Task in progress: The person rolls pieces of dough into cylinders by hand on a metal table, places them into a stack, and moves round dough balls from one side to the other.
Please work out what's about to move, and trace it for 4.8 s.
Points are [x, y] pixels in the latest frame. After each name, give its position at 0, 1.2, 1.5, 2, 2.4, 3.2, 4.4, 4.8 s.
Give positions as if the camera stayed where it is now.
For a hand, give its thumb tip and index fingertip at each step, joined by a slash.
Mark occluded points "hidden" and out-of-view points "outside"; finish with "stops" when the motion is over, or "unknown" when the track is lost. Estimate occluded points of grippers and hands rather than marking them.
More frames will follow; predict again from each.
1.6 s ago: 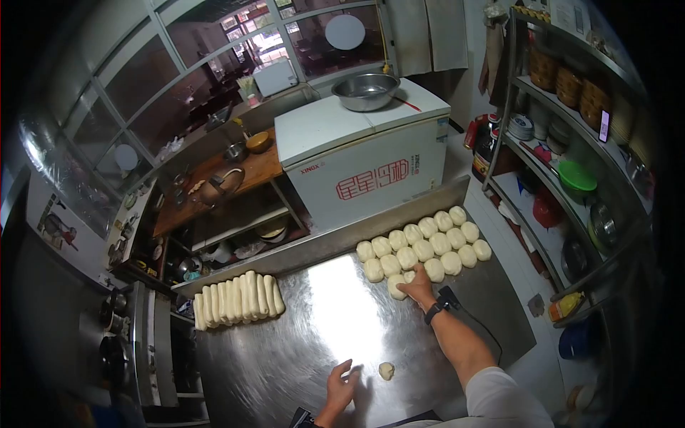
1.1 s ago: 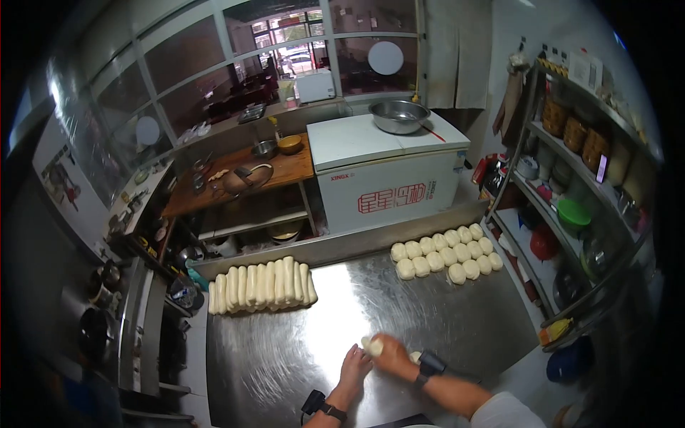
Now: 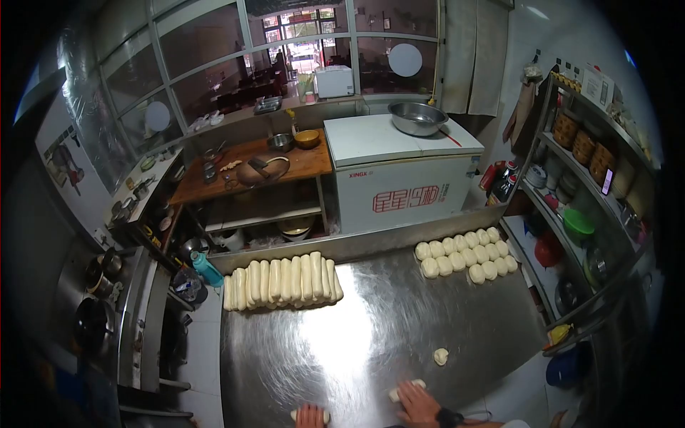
pale dough piece: [310, 416] [313, 383] [312, 414] [311, 399] [306, 368] [340, 276] stops
pale dough piece: [408, 389] [394, 369] [409, 392] [368, 288] [343, 281] [343, 281] [343, 281] hidden
pale dough piece: [430, 267] [430, 267] [430, 267] [430, 267] [430, 267] [430, 267] [413, 286] [323, 380]
pale dough piece: [444, 265] [444, 265] [444, 265] [444, 265] [444, 265] [444, 265] [420, 289] [386, 366]
left hand: outside/[321, 408] [321, 366]/[305, 345] [331, 427]/[319, 405] [324, 397]/[310, 382] [318, 364]/[309, 361] [363, 365]/[354, 350] [389, 348]/[380, 342] [332, 380]/[318, 374]
right hand: [394, 412]/[398, 387] [375, 359]/[381, 336] [399, 412]/[396, 392] [362, 280]/[368, 279] [338, 294]/[344, 290] [416, 287]/[420, 283] [411, 295]/[420, 284] [378, 375]/[377, 363]

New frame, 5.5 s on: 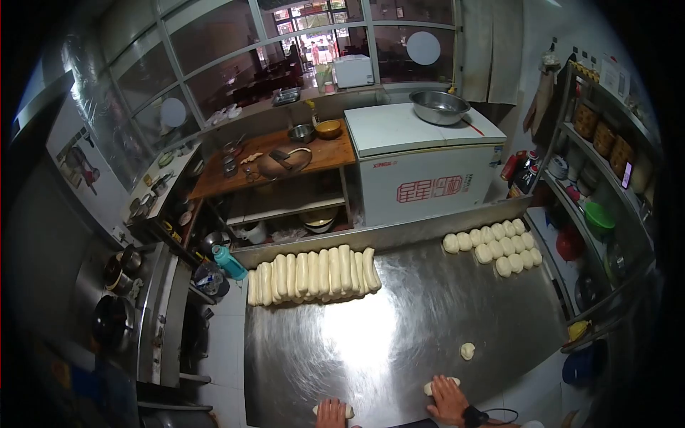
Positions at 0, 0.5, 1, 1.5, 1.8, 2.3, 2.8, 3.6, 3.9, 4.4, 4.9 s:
pale dough piece: [333, 411] [339, 403] [331, 401] [328, 402] [328, 389] [342, 344] [364, 267] [364, 269] [364, 269] hidden hidden
pale dough piece: [442, 385] [436, 388] [434, 382] [436, 381] [408, 324] [372, 267] stops
pale dough piece: [451, 244] [451, 244] [451, 244] [451, 244] [451, 244] [451, 244] [451, 244] [449, 244] [445, 246] [376, 380] [363, 385]
pale dough piece: [464, 241] [464, 241] [464, 241] [464, 241] [464, 241] [464, 241] [464, 241] [460, 239] [454, 243] [407, 376] [421, 366]
left hand: [359, 423]/[343, 402] [371, 407]/[360, 385] [352, 410]/[345, 391] [347, 406]/[335, 384] [343, 387]/[327, 370] [346, 349]/[341, 343] [387, 376]/[375, 357] [415, 382]/[407, 373] [413, 370]/[404, 364] [382, 377]/[378, 374] [366, 364]/[341, 341]
right hand: [426, 402]/[433, 377] [415, 411]/[418, 387] [413, 400]/[412, 379] [423, 399]/[423, 377] [403, 311]/[405, 311] [354, 338]/[355, 330] [355, 274]/[364, 265] [451, 245]/[463, 236] [444, 249]/[453, 244] [400, 387]/[399, 372] [408, 357]/[420, 331]

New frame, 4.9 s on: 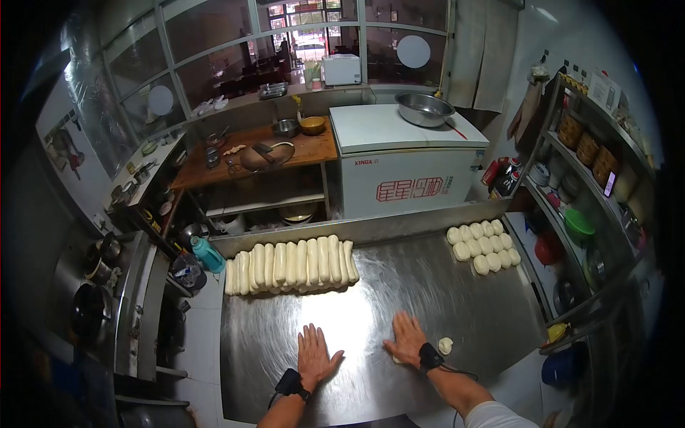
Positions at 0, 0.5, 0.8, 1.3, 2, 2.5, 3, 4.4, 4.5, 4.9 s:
pale dough piece: [340, 378] [327, 382] [319, 384] [307, 381] [308, 378] [308, 382] [344, 323] [350, 261] stops
pale dough piece: [399, 358] [398, 360] [411, 373] [411, 368] [414, 362] [380, 268] [360, 263] stops
pale dough piece: [481, 264] [481, 264] [481, 264] [481, 264] [481, 264] [481, 264] [481, 264] [480, 265] [477, 266] [449, 291]
pale dough piece: [493, 261] [493, 261] [493, 261] [493, 261] [493, 261] [493, 261] [493, 261] [493, 260] [489, 263] [461, 286]
left hand: [343, 356]/[317, 333] [346, 354]/[326, 329] [357, 382]/[339, 358] [336, 373]/[322, 351] [320, 371]/[302, 351] [331, 383]/[316, 369] [355, 321]/[344, 310] [436, 347]/[428, 336] [440, 345]/[432, 335] [435, 325]/[424, 318]
right hand: [386, 350]/[397, 324] [384, 346]/[394, 322] [385, 379]/[391, 355] [385, 372]/[386, 350] [405, 374]/[407, 352] [376, 261]/[381, 263] [355, 314]/[354, 304] [485, 264]/[495, 255] [477, 271]/[486, 263] [452, 292]/[464, 278]

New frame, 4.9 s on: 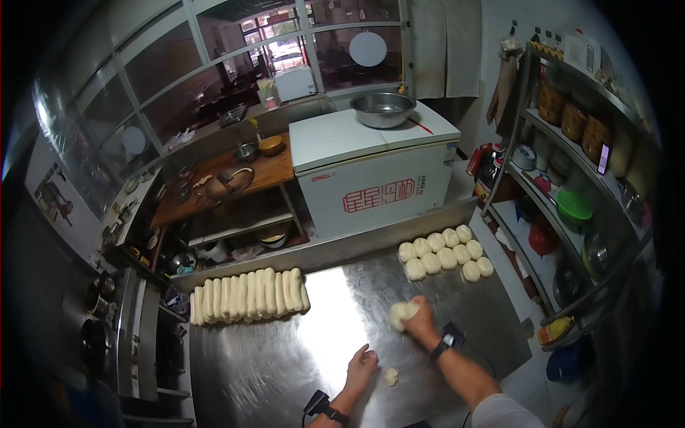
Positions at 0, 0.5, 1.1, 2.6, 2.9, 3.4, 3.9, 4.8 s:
pale dough piece: [398, 316] [276, 403] [271, 425] [269, 417] [266, 392] [261, 396] [288, 301] [296, 287]
pale dough piece: [410, 311] [338, 390] [365, 415] [361, 414] [355, 403] [290, 285] stops
left hand: [374, 356]/[368, 347] [285, 412]/[269, 396] outside/[275, 419] outside/[272, 418] [265, 382]/[251, 365] [267, 401]/[258, 398] [290, 370]/[274, 348] [346, 380]/[339, 365]
right hand: [399, 319]/[413, 302] [332, 399]/[334, 381] outside/[349, 411] outside/[343, 412] [348, 411]/[346, 396] [285, 282]/[296, 280] [273, 301]/[282, 285] [479, 277]/[489, 268]

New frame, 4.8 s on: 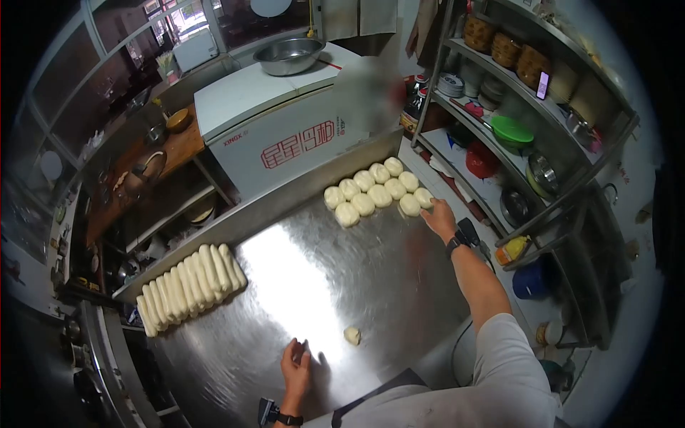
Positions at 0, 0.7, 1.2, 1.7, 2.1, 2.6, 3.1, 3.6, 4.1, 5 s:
pale dough piece: [410, 204] [395, 220] [257, 386] [236, 395] [222, 401] [225, 392] [228, 383] [224, 386] [243, 404] [242, 258]
pale dough piece: [424, 198] [404, 213] [287, 371] [293, 367] [297, 364] [301, 354] [300, 354] [317, 369] [243, 256] [243, 259]
left hand: [307, 352]/[295, 338] [335, 335]/[325, 325] [264, 388]/[256, 381] [240, 369]/[213, 354] [246, 384]/[220, 369] [245, 367]/[224, 351] [222, 368]/[203, 353] [214, 375]/[195, 365] [247, 408]/[235, 401] [292, 378]/[280, 364]
right hand: [420, 210]/[429, 199] [393, 225]/[403, 214] [282, 380]/[291, 363] [278, 353]/[278, 324] [287, 355]/[286, 328] [271, 357]/[269, 331] [277, 351]/[276, 326] [318, 379]/[308, 364] [237, 254]/[243, 243] [227, 258]/[240, 245]

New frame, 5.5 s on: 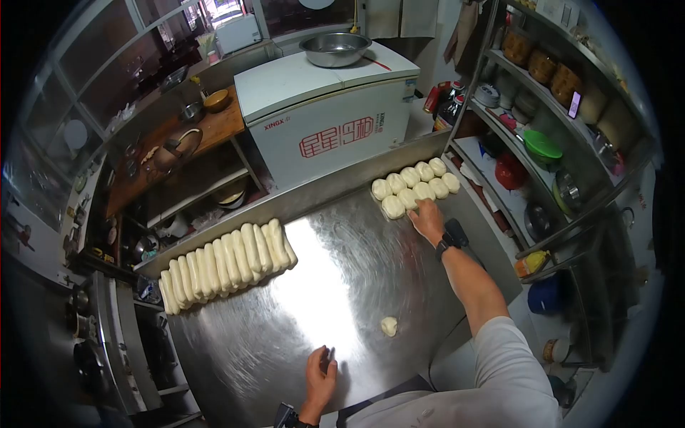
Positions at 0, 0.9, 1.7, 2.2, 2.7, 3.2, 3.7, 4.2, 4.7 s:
pale dough piece: [393, 207] [371, 228] [299, 339] [257, 397] [258, 389] [251, 381] [249, 383] [257, 385] [268, 247]
pale dough piece: [408, 200] [380, 229] [362, 307] [348, 359] [346, 352] [340, 347] [338, 334] [270, 243] hidden
left hand: [333, 363]/[323, 348] [347, 336]/[339, 328] [273, 382]/[253, 368] [278, 392]/[255, 373] [291, 374]/[270, 355] [266, 364]/[247, 345] [259, 375]/[238, 360] [266, 388]/[257, 383] [304, 361]/[285, 341]
right hand: [409, 213]/[416, 202] [368, 231]/[376, 229] [337, 361]/[334, 336] [339, 363]/[339, 336] [314, 361]/[312, 335] [314, 355]/[311, 329] [328, 341]/[330, 330] [262, 267]/[268, 251] [258, 242]/[269, 232]

